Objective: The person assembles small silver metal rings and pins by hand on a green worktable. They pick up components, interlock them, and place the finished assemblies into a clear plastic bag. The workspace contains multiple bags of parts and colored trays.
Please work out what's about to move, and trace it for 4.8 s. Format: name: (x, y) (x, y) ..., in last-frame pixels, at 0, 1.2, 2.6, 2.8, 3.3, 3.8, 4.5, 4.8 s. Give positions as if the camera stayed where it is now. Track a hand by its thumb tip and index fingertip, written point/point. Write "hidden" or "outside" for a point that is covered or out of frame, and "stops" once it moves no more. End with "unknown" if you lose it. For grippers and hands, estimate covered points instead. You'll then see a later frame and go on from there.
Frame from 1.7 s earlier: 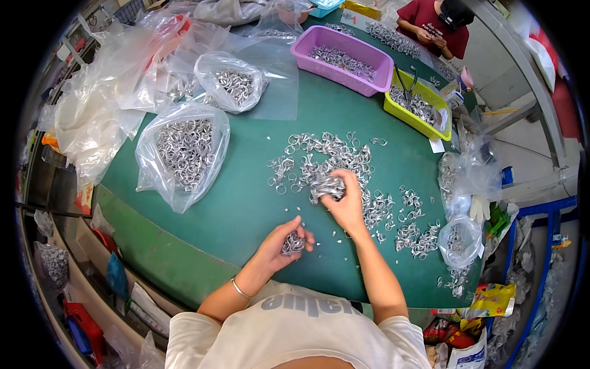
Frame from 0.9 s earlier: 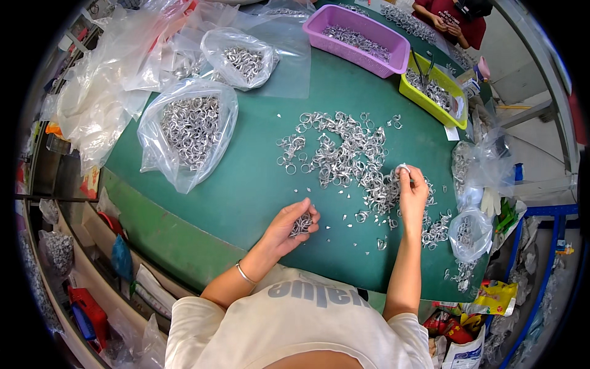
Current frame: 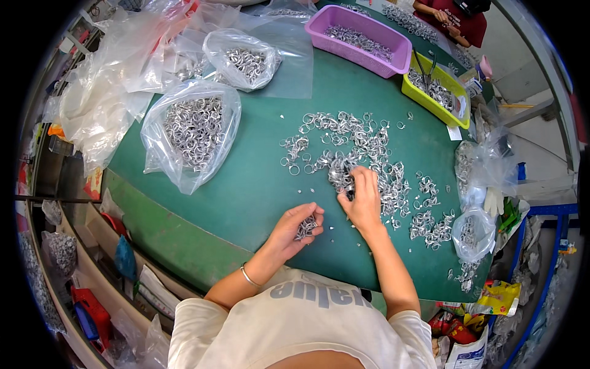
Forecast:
handful of silver rings: (306, 227) (313, 227) (319, 232) (317, 232) hidden hidden hidden (339, 214)
left hand: (311, 204)/(320, 212) (319, 203)/(331, 211) (325, 209)/(336, 217) (326, 210)/(336, 217) (337, 202)/(338, 196) (336, 197)/(337, 193) (338, 197)/(342, 191) (347, 187)/(358, 202)
right hand: (343, 189)/(350, 172) (376, 178)/(376, 173) (381, 171)/(385, 170) (387, 171)/(391, 165) (373, 183)/(371, 174) (378, 198)/(378, 187) (368, 193)/(370, 182) (359, 214)/(359, 199)

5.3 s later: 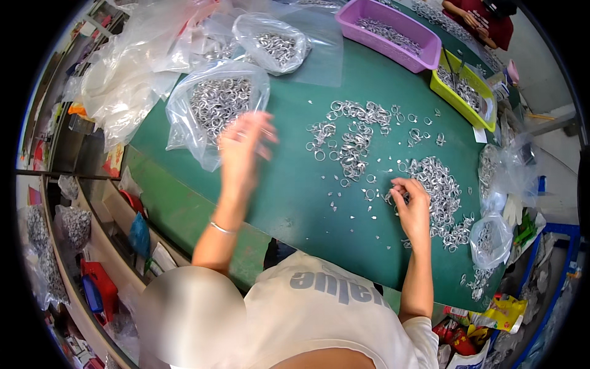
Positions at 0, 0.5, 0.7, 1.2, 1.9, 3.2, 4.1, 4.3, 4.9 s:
left hand: (264, 119)/(267, 118) (233, 99)/(230, 87) (243, 107)/(248, 96) (333, 171)/(340, 146) (319, 155)/(320, 148) (273, 215)/(278, 205) (314, 168)/(316, 162) (313, 167)/(319, 161) (321, 193)/(327, 181)
right hand: (393, 192)/(394, 183) (382, 179)/(383, 173) (388, 171)/(384, 163) (366, 153)/(374, 143) (400, 171)/(406, 162) (398, 173)/(398, 164) (357, 166)/(364, 165) (386, 168)/(391, 171) (362, 182)/(363, 176)

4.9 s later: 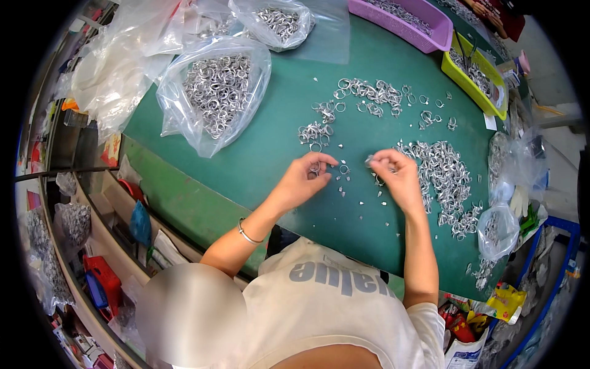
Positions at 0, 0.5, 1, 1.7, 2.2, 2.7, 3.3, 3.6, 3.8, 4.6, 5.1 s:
handful of silver rings: (315, 169) (335, 162) (347, 204) (330, 185) (317, 170) (315, 173) (319, 183) (318, 188) (323, 176) (343, 130) (330, 147)
interlocked silver rings: hidden hidden hidden hidden hidden hidden (364, 106) (364, 106) (364, 106) (364, 129) (354, 141)
left hand: (329, 176)/(336, 164) (349, 172)/(351, 168) (345, 181)/(362, 193) (319, 156)/(317, 147) (323, 158)/(329, 156) (325, 158)/(336, 157) (329, 168)/(340, 162) (332, 171)/(340, 163) (337, 168)/(345, 161) (361, 133)/(361, 131) (351, 146)/(350, 144)
right hand: (373, 166)/(375, 159) (386, 176)/(395, 184) (353, 209)/(357, 201) (341, 145)/(347, 146) (338, 161)/(341, 159) (351, 108)/(354, 83) (434, 113)/(423, 106) (418, 135)/(418, 128) (377, 139)/(381, 130) (374, 139)/(376, 130) (378, 149)/(375, 139)

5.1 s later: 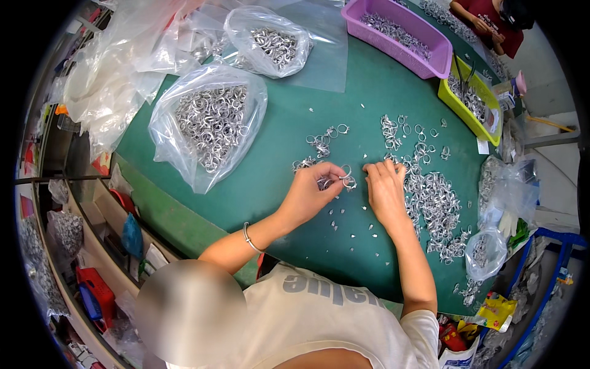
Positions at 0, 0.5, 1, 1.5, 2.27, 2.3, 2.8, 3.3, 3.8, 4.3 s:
handful of silver rings: (324, 183) (321, 193) (324, 201) (329, 205) hidden hidden hidden hidden hidden hidden
interlocked silver rings: (348, 179) (342, 191) (343, 195) (350, 199) (350, 207) (349, 207) (353, 210) (353, 225) (355, 227) (359, 226)
left hand: (344, 182)/(343, 179) (339, 193)/(338, 190) (339, 199)/(338, 195) (344, 203)/(343, 197) (343, 212)/(345, 206) (343, 212)/(346, 205) (345, 216)/(347, 210) (345, 228)/(345, 227) (347, 233)/(344, 240) (352, 233)/(354, 221)
right hand: (370, 181)/(367, 170) (376, 177)/(379, 166) (395, 175)/(389, 169) (368, 192)/(358, 208) (359, 208)/(358, 218) (360, 209)/(359, 219) (362, 208)/(358, 214) (353, 230)/(360, 223) (363, 222)/(363, 219) (365, 223)/(366, 221)

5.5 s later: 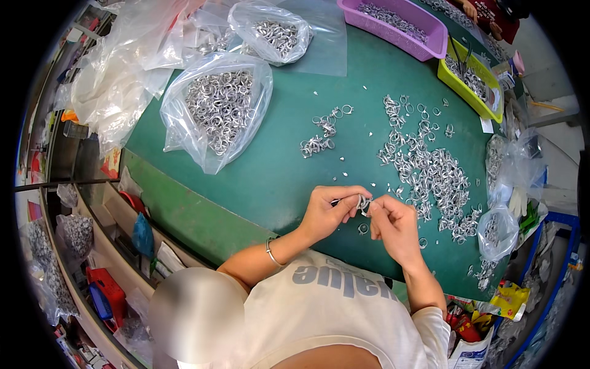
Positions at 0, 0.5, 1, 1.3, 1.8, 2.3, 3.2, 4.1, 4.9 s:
handful of silver rings: hidden hidden hidden hidden (319, 196) (339, 233) (291, 187) hidden (300, 151)
small cluster of silver rings: (316, 146) (316, 146) (316, 146) (316, 146) (316, 146) (316, 146) (316, 146) (299, 130) (284, 126)
left hand: (356, 196)/(368, 196) (360, 197)/(370, 198) (356, 197)/(366, 196) (341, 180)/(348, 175) (334, 192)/(341, 182) (345, 207)/(356, 221) (314, 176)/(318, 183) (298, 135)/(302, 130) (314, 149)/(309, 140)
right hand: (372, 203)/(370, 218) (374, 203)/(378, 220) (371, 209)/(371, 220) (378, 212)/(373, 214) (361, 229)/(365, 221) (351, 236)/(352, 225) (362, 177)/(366, 167) (348, 142)/(354, 122) (347, 152)/(354, 139)

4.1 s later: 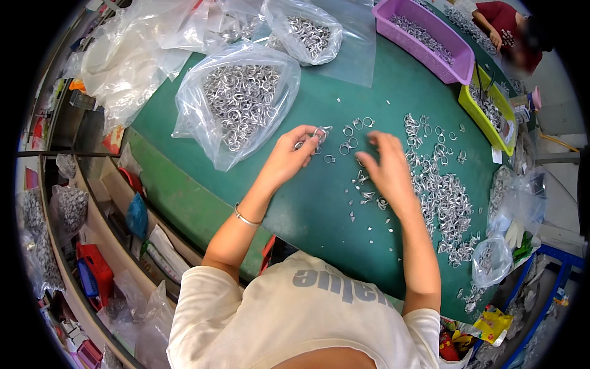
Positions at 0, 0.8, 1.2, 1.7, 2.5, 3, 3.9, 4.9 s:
handful of silver rings: hidden (316, 157) (319, 164) (322, 173) (329, 186) (323, 189) (291, 160) (233, 175)
small cluster of silver rings: (319, 137) (305, 131) stops
left hand: (316, 141)/(321, 136) (330, 158)/(326, 148) (343, 170)/(342, 159) (330, 162)/(339, 161) (338, 163)/(346, 167) (332, 169)/(342, 171) (291, 136)/(298, 135) (239, 159)/(245, 152)
right hand: (365, 155)/(374, 137) (361, 165)/(370, 153) (375, 131)/(375, 127) (357, 128)/(364, 121) (368, 126)/(372, 121) (373, 144)/(370, 139) (359, 178)/(360, 171) (244, 116)/(249, 113)

